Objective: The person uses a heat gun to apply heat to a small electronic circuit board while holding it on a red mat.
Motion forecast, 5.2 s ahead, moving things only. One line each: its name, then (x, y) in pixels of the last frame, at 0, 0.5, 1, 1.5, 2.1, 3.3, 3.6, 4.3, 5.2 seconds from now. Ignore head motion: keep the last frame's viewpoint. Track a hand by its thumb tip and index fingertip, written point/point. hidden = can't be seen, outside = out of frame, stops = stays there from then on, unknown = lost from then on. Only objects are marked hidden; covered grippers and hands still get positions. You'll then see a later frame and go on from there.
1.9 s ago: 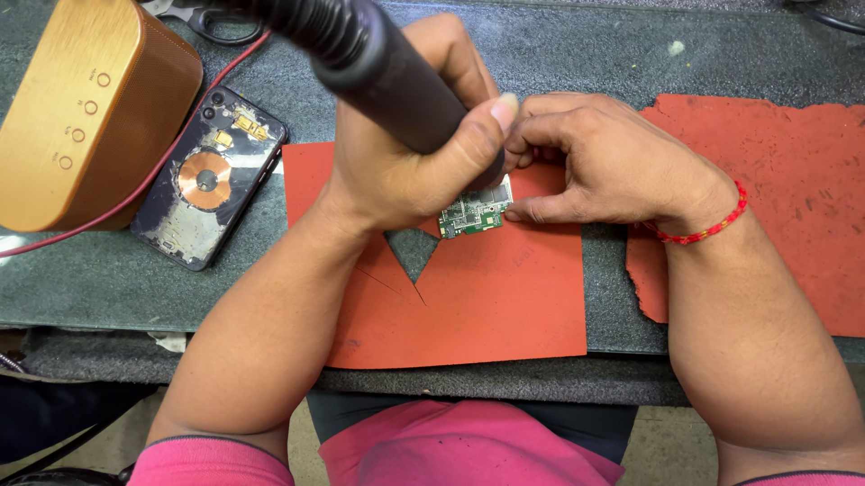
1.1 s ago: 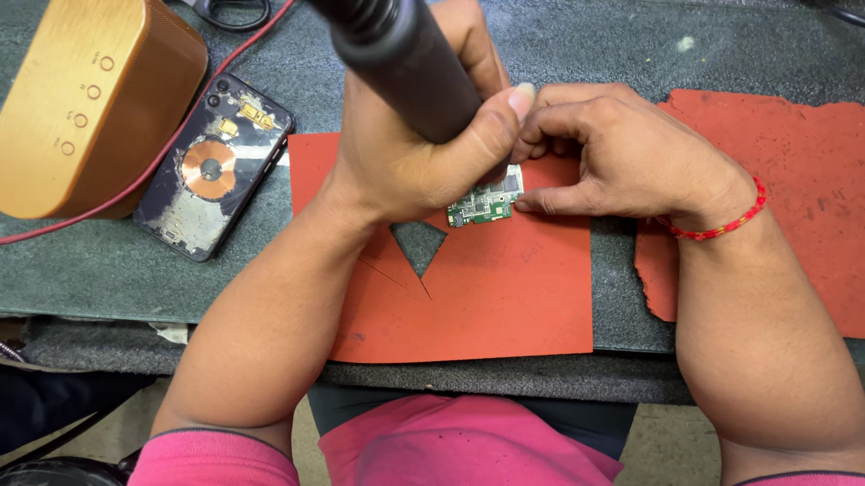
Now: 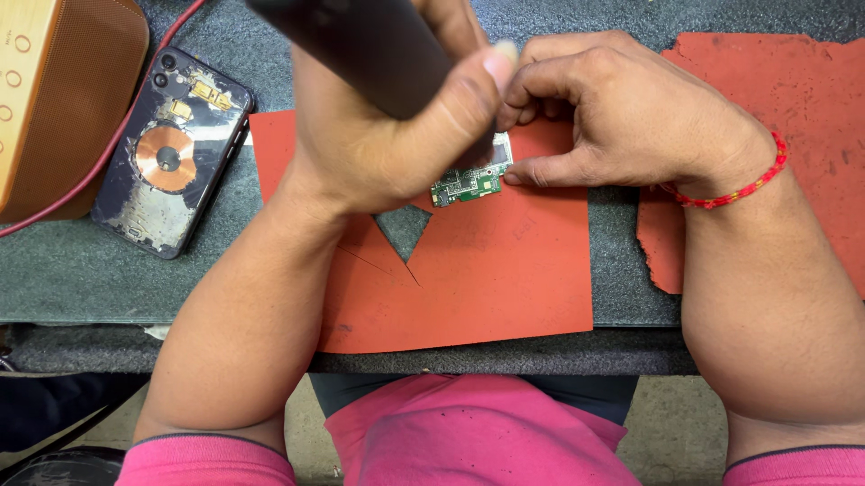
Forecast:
black heat gun with hose: (381, 57) (381, 59) (377, 71) (392, 71) (382, 69) (388, 55) (400, 61) (366, 55) (390, 59)
left hand: (496, 57)/(466, 90) (501, 51)/(466, 88) (503, 61)/(473, 86) (507, 73)/(472, 98) (512, 64)/(472, 97) (495, 59)/(460, 87) (508, 63)/(462, 89) (488, 51)/(451, 70) (506, 66)/(460, 88)

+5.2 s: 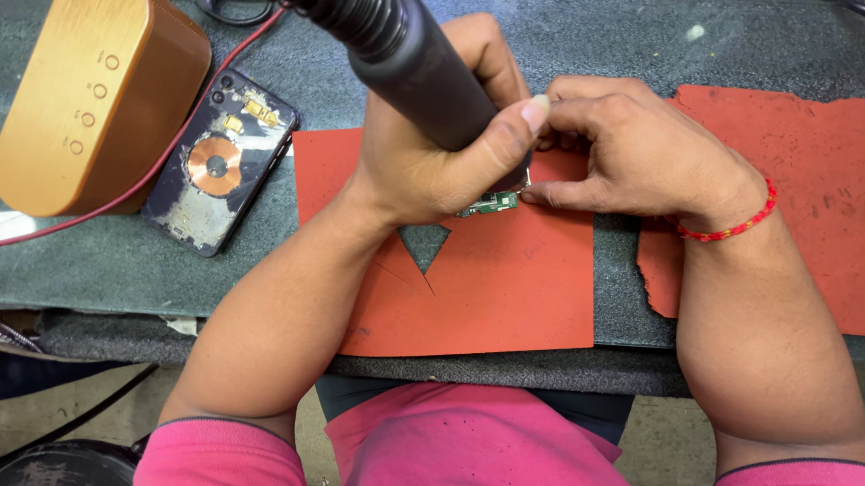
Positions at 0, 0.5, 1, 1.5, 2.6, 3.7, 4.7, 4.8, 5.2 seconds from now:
left hand: (534, 103)/(492, 119) (525, 101)/(489, 114) (533, 88)/(514, 118) (537, 84)/(518, 112) (539, 96)/(512, 128) (536, 88)/(509, 124) (534, 97)/(512, 116) (523, 84)/(513, 110) (530, 91)/(515, 114)

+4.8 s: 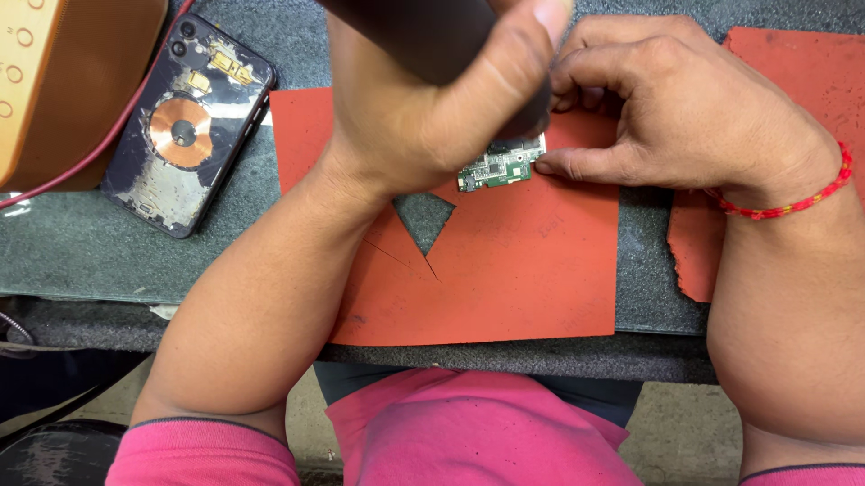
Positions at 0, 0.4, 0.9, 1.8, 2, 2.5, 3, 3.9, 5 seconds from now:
black heat gun with hose: (435, 32) (451, 37) (453, 38) (467, 48) (448, 40) (433, 44) (434, 46) (428, 39) (439, 25)
left hand: (550, 17)/(534, 56) (558, 28)/(536, 61) (559, 21)/(537, 74) (563, 34)/(540, 67) (545, 21)/(538, 59) (531, 20)/(530, 61) (538, 18)/(536, 49) (524, 14)/(524, 49) outside/(539, 31)

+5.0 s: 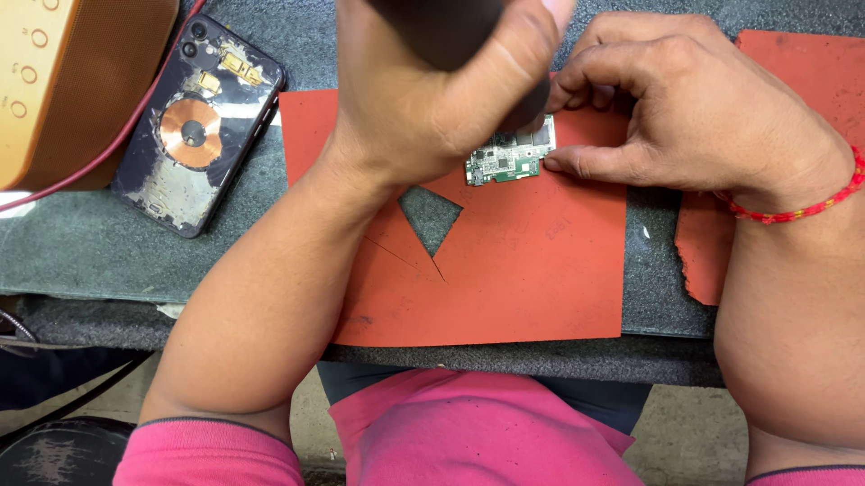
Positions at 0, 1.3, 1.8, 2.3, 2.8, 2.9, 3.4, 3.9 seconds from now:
black heat gun with hose: (446, 27) (406, 13) (409, 15) (418, 25) (424, 29) (406, 36) (413, 18) (429, 35)
left hand: outside/(544, 33) outside/(504, 33) (551, 3)/(506, 45) (559, 15)/(506, 54) (562, 29)/(515, 57) (559, 20)/(512, 46) (557, 7)/(510, 52) (550, 38)/(514, 78)

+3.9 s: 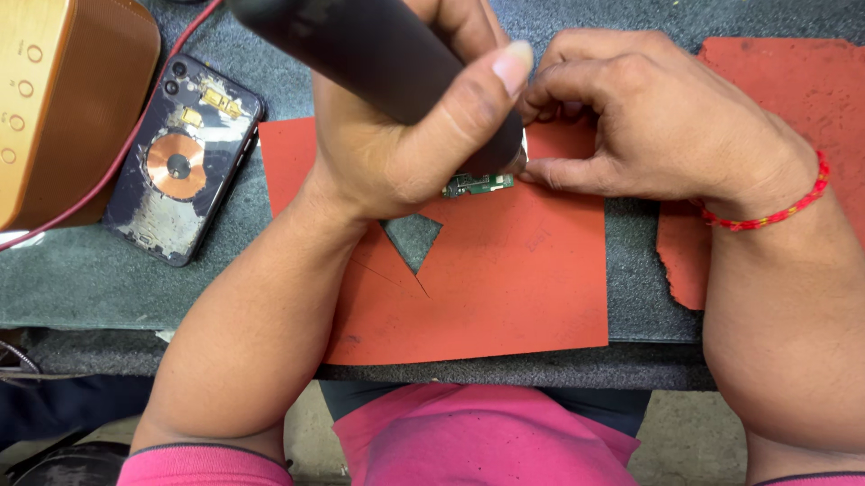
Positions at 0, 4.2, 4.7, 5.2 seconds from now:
black heat gun with hose: (389, 59) hidden hidden (480, 133)

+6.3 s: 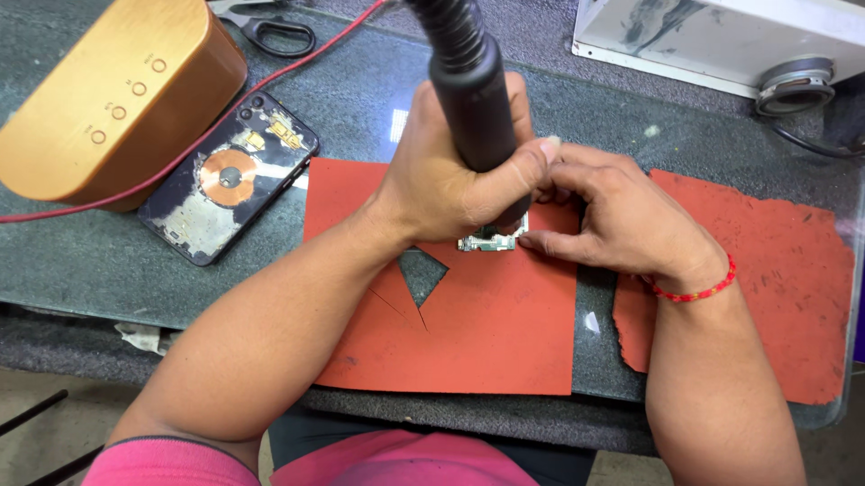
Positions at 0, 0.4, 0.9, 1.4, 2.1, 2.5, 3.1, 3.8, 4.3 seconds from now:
black heat gun with hose: (480, 119) (458, 107) (478, 119) (484, 123) (481, 126) (492, 123) (489, 119) (466, 125) (454, 150)
left hand: (544, 152)/(500, 159) (543, 126)/(503, 140) (545, 136)/(508, 144) (544, 134)/(509, 150) (551, 141)/(514, 152) (551, 132)/(511, 147) (547, 137)/(511, 141) (541, 144)/(509, 146) (523, 151)/(506, 157)

